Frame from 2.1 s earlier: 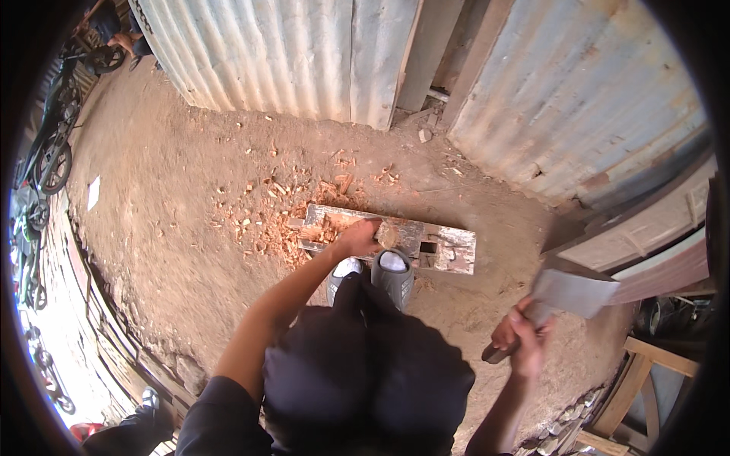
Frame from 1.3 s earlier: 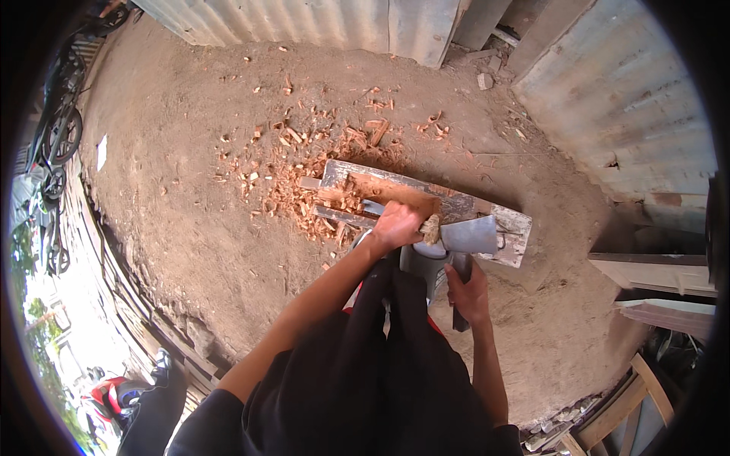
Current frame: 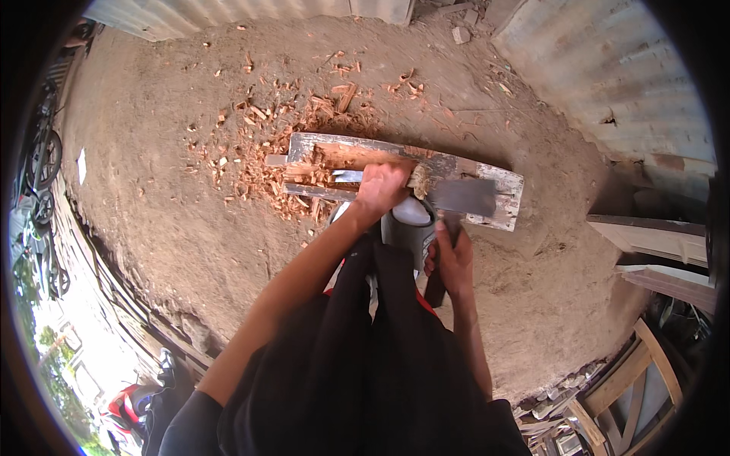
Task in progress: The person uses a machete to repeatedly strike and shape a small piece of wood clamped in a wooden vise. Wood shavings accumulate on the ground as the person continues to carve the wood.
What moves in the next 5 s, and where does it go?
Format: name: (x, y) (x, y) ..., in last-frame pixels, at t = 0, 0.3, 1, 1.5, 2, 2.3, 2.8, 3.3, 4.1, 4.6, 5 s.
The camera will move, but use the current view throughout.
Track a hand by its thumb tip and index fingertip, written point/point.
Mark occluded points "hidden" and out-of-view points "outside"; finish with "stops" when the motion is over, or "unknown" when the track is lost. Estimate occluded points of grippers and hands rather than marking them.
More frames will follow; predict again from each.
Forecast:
hatchet with dark wooden handle: (454, 221) (461, 213) (481, 227) (469, 222) (459, 220) (479, 227) (484, 221) (452, 208) (451, 209) (464, 205) (466, 207)
chisel with frayed wooden handle: (381, 178) (379, 178) (393, 191) (386, 193) (387, 185) (384, 176) (390, 177) (381, 178) (378, 174) stops
left hand: (403, 185)/(408, 168) (404, 188)/(407, 169) (416, 204)/(420, 190) (407, 204)/(412, 191) (408, 198)/(412, 185) (407, 184)/(408, 172) (412, 187)/(416, 175) (403, 186)/(410, 165) (399, 180)/(400, 168) (396, 181)/(397, 170) (394, 182)/(406, 160)
right hand: (440, 223)/(436, 231) (448, 207)/(439, 218) (476, 223)/(466, 234) (456, 223)/(450, 233) (451, 226)/(445, 236) (473, 227)/(465, 237) (480, 222)/(470, 233) (445, 210)/(439, 223) (438, 214)/(434, 229) (458, 205)/(451, 219) (453, 206)/(446, 216)

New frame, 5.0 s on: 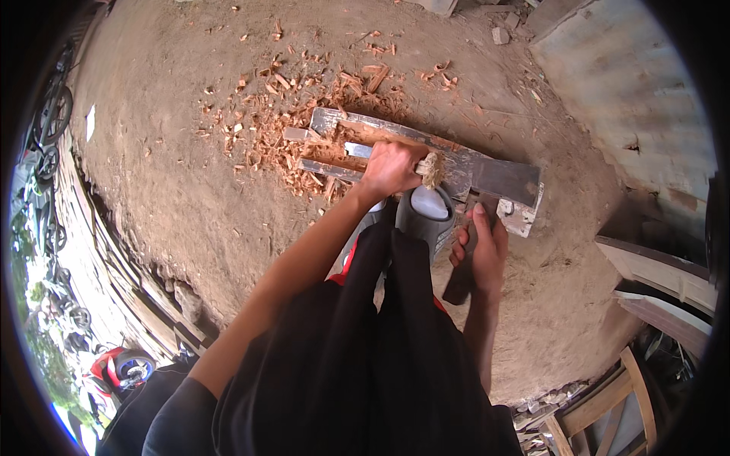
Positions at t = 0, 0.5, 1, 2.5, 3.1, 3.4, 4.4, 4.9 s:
hatchet with dark wooden handle: (487, 207) (491, 214) (467, 206) (469, 202) (466, 202) (463, 198) (449, 202) (465, 205)
left hand: (414, 171)/(429, 150) (415, 183)/(434, 155) (423, 168)/(422, 157) (425, 173)/(430, 161) (423, 178)/(440, 154) (420, 178)/(440, 155) (414, 174)/(416, 158) (410, 177)/(415, 159)
right hand: (474, 204)/(465, 213) (486, 215)/(475, 227) (465, 209)/(456, 220) (450, 205)/(452, 221) (458, 202)/(455, 215) (453, 199)/(451, 212) (442, 211)/(443, 224) (451, 210)/(452, 223)

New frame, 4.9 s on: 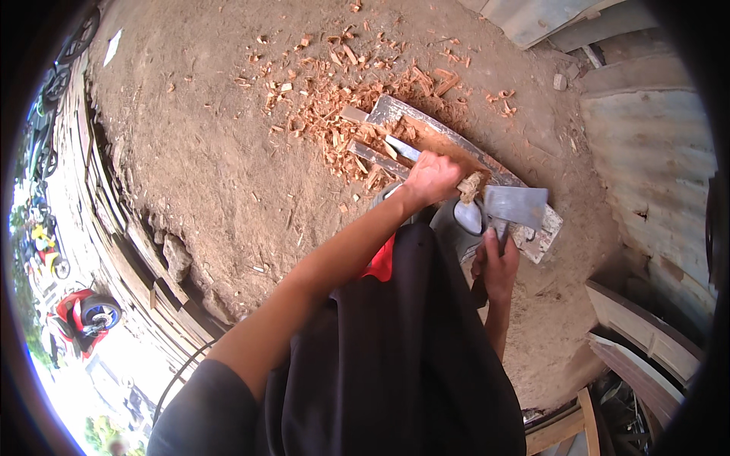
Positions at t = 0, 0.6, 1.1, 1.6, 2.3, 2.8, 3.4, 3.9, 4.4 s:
hatchet with dark wooden handle: (503, 228) (505, 221) (496, 218) (503, 236) (504, 250) (515, 267) (533, 308) (535, 307) (528, 303)
chisel with frayed wooden handle: (433, 165) (430, 164) (419, 158) (427, 180) (312, 113) (334, 123) (347, 120) (362, 126) (400, 130)
left hand: (452, 186)/(460, 171) (453, 189)/(449, 174) (443, 179)/(443, 163) (456, 202)/(455, 184) (314, 89)/(322, 111) (339, 109)/(341, 113) (352, 94)/(357, 103) (359, 101)/(364, 119) (410, 107)/(407, 122)
right hand: (490, 229)/(485, 241) (491, 221)/(484, 233) (485, 222)/(476, 233) (493, 240)/(481, 249) (496, 253)/(487, 261) (507, 272)/(496, 278) (525, 314)/(513, 316) (524, 315)/(512, 314) (522, 312)/(508, 310)

